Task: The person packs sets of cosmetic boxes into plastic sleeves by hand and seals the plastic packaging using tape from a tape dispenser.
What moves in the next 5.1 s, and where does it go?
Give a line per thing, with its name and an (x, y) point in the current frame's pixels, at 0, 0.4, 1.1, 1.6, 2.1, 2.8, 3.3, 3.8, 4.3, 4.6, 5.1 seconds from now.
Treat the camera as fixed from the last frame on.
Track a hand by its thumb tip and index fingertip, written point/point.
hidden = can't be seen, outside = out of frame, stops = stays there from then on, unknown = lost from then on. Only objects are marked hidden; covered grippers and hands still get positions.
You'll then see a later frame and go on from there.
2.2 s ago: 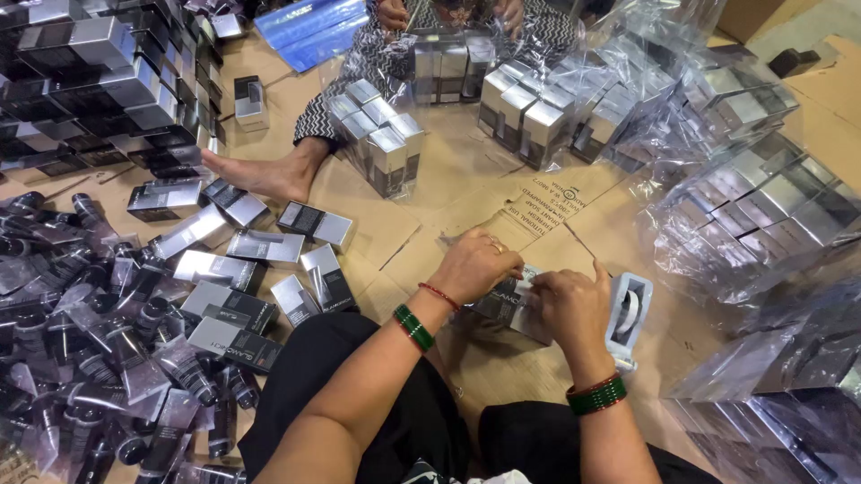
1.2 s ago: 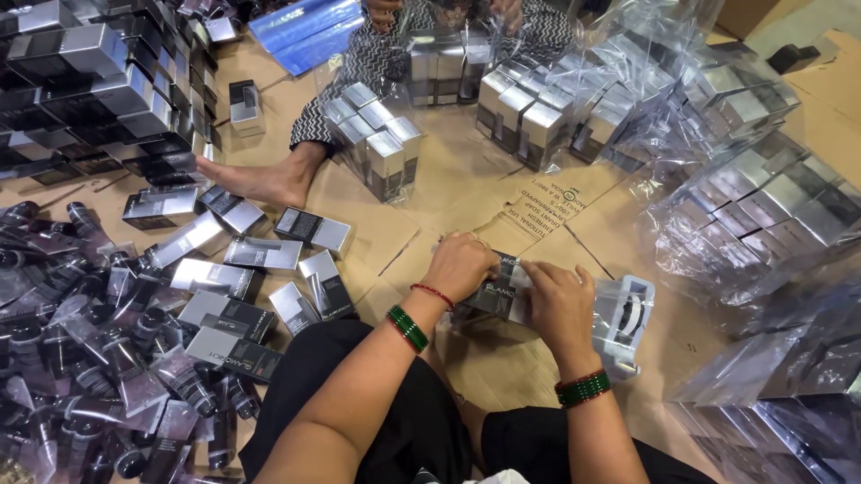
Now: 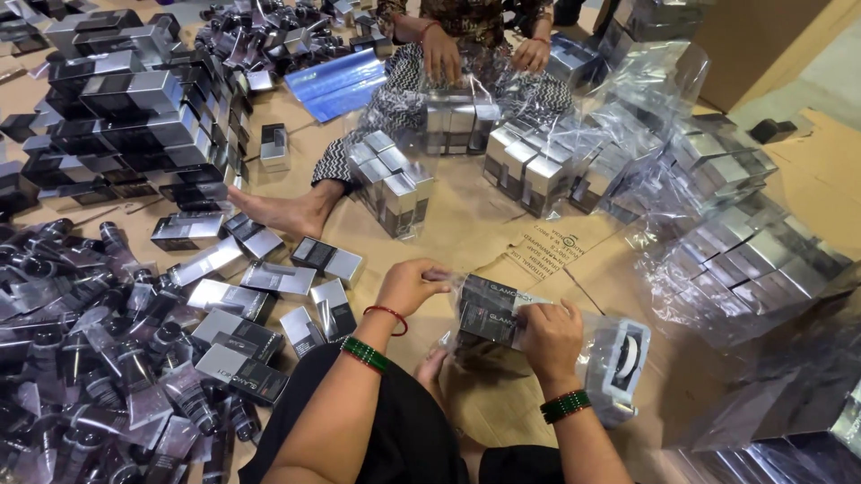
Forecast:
left hand: (449, 288)/(446, 272) (443, 286)/(442, 271) (491, 296)/(494, 298) (485, 299)/(487, 307) (485, 306)/(486, 311) (495, 348)/(501, 306) (494, 334)/(496, 296) (497, 334)/(494, 296) (498, 333)/(494, 296) (494, 329)/(493, 292) (487, 328)/(488, 293)
right hand: (528, 310)/(522, 314) (528, 312)/(521, 312) (528, 314)/(518, 314) (519, 313)/(518, 310) (514, 340)/(516, 324) (523, 353)/(524, 315) (546, 376)/(567, 368) (551, 363)/(577, 342) (540, 377)/(546, 357) (535, 377)/(547, 349) (548, 359)/(563, 348)

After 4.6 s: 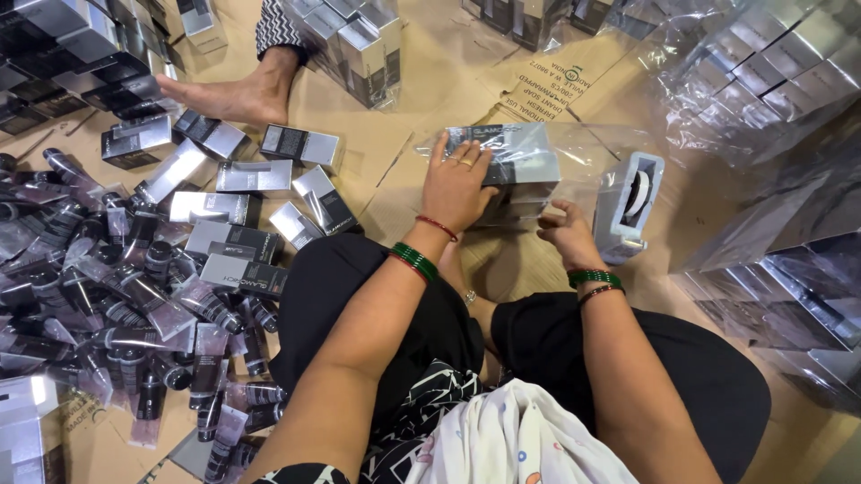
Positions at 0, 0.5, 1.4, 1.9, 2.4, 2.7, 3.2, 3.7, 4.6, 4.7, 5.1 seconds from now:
set of silver and black cosmetic boxes in a clear plastic sleeve: (507, 168) (502, 167) (487, 154) (488, 148) (490, 150) (488, 151) (487, 153) (481, 156) (480, 159) (479, 159) (487, 162)
left hand: (494, 191)/(489, 150) (487, 192)/(483, 152) (489, 182)/(487, 155) (493, 175)/(484, 149) (494, 175)/(485, 149) (495, 177)/(486, 150) (494, 176)/(484, 151) (488, 177)/(477, 155) (479, 177)/(477, 172) (479, 178)/(478, 171) (487, 185)/(480, 165)
right hand: (542, 231)/(553, 200) (555, 211)/(570, 196) (512, 166)/(505, 157) (642, 211)/(652, 220) (639, 209)/(648, 213) (656, 241)/(660, 245) (631, 256)/(632, 261) (608, 235)/(611, 241) (494, 157)/(511, 162) (496, 158)/(512, 165) (499, 197)/(514, 202)

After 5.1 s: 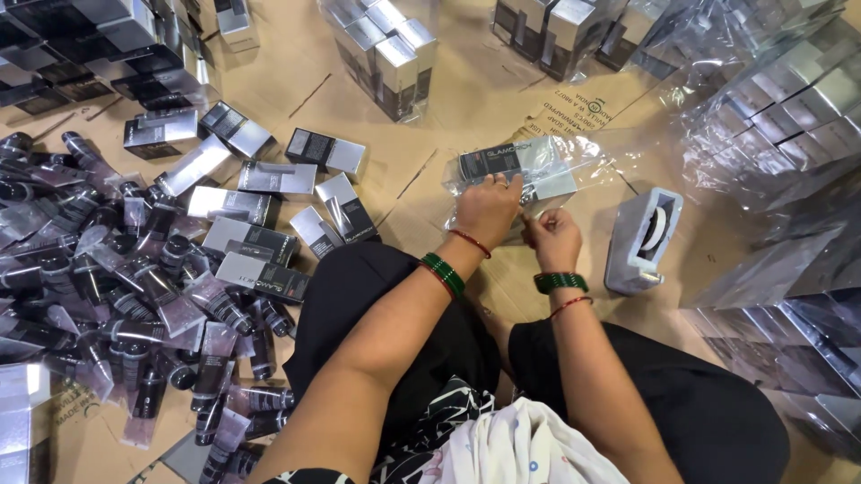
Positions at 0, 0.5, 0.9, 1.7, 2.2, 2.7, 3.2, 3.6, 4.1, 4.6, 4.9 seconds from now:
set of silver and black cosmetic boxes in a clear plastic sleeve: (518, 181) (523, 176) (524, 173) (525, 163) (571, 176) (551, 204) (543, 203) (542, 198) (561, 189) (544, 204) (543, 205)
left hand: (518, 204)/(514, 184) (526, 213)/(520, 183) (526, 200)/(533, 162) (546, 193)/(524, 89) (517, 210)/(514, 128) (515, 218)/(508, 156) (515, 201)/(491, 139) (482, 231)/(486, 155) (506, 206)/(503, 150) (513, 198)/(490, 135) (514, 146)/(477, 112)
right hand: (524, 216)/(539, 223) (529, 213)/(531, 229) (522, 240)/(528, 240) (540, 269)/(560, 253) (576, 235)/(586, 208) (560, 244)/(577, 213) (564, 256)/(591, 220) (574, 239)/(608, 205) (600, 224)/(631, 194) (590, 234)/(626, 198) (709, 186)/(699, 182)

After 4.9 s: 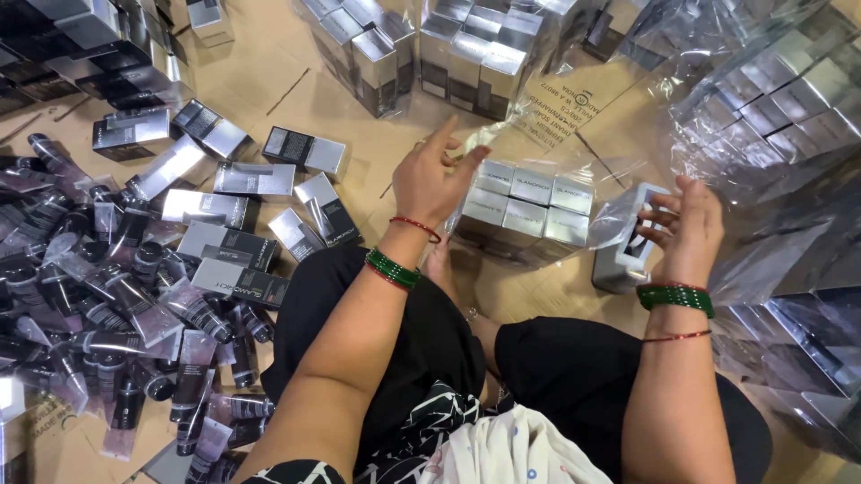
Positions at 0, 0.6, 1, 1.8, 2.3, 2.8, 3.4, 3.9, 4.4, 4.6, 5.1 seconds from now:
set of silver and black cosmetic boxes in a clear plastic sleeve: (525, 212) (532, 204) (529, 206) (584, 222) (586, 237) (576, 210) (574, 222) (560, 232) (547, 232) (536, 233) (531, 204)
left hand: (493, 155)/(455, 119) (482, 137)/(493, 117) (456, 124)/(461, 89) (566, 203)/(558, 144) (567, 218)/(562, 212) (513, 153)/(519, 158) (499, 169)/(509, 187) (509, 157)/(522, 163) (483, 157)/(488, 169) (468, 156)/(489, 175) (446, 146)/(467, 156)
right hand: (691, 192)/(682, 186) (650, 192)/(672, 157) (675, 194)/(723, 151) (661, 194)/(754, 137) (689, 196)/(734, 151) (627, 269)/(638, 256) (673, 236)/(677, 233) (632, 236)/(637, 238) (652, 218)/(653, 225) (647, 219)/(640, 233) (603, 234)/(606, 225)

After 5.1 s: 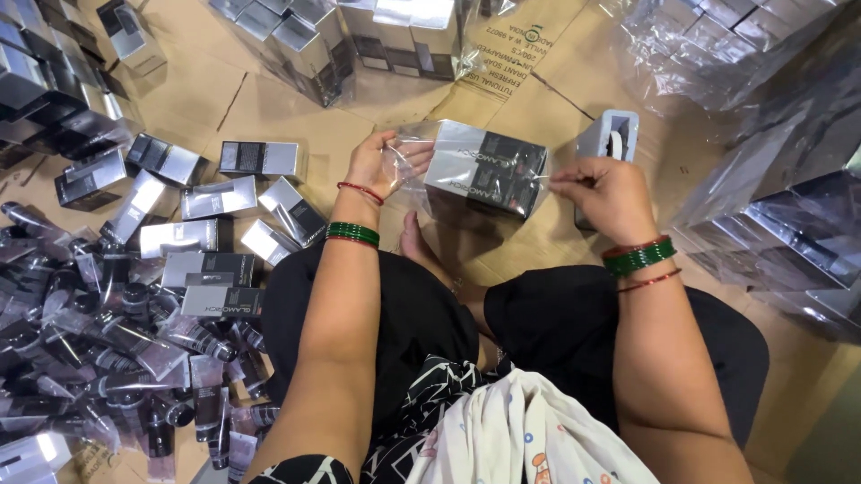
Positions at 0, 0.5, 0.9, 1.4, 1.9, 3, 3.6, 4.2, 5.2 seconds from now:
set of silver and black cosmetic boxes in a clear plastic sleeve: (486, 172) (492, 171) (491, 170) (490, 174) (486, 177) (436, 191) stops
left hand: (389, 132)/(414, 137) (390, 134)/(396, 150) (391, 135)/(418, 142) (387, 134)/(395, 147) (390, 131)/(414, 138) (388, 129)/(396, 66) (383, 145)/(377, 133) (338, 117)/(320, 107) (411, 186)/(391, 182)
right hand: (558, 189)/(560, 179) (595, 167)/(590, 158) (582, 182)/(582, 159) (608, 156)/(607, 152) (636, 142)/(636, 140) (611, 139)/(633, 108) (522, 177)/(550, 126) (508, 186)/(512, 151) (513, 172)/(524, 168)

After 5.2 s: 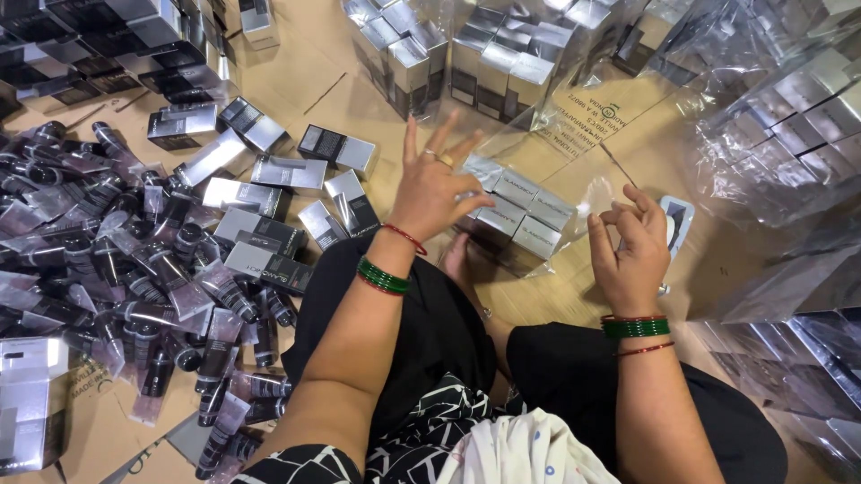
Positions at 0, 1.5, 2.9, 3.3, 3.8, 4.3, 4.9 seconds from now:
left hand: (492, 206)/(473, 197) (448, 220)/(447, 166) (487, 181)/(476, 162) (480, 193)/(485, 169) (492, 184)/(490, 168) (471, 156)/(455, 158) (456, 150)/(448, 144)
right hand: (592, 219)/(603, 218) (523, 266)/(560, 220) (553, 234)/(585, 201) (554, 237)/(587, 202) (553, 238)/(586, 203) (552, 238)/(587, 200) (547, 235)/(589, 193)

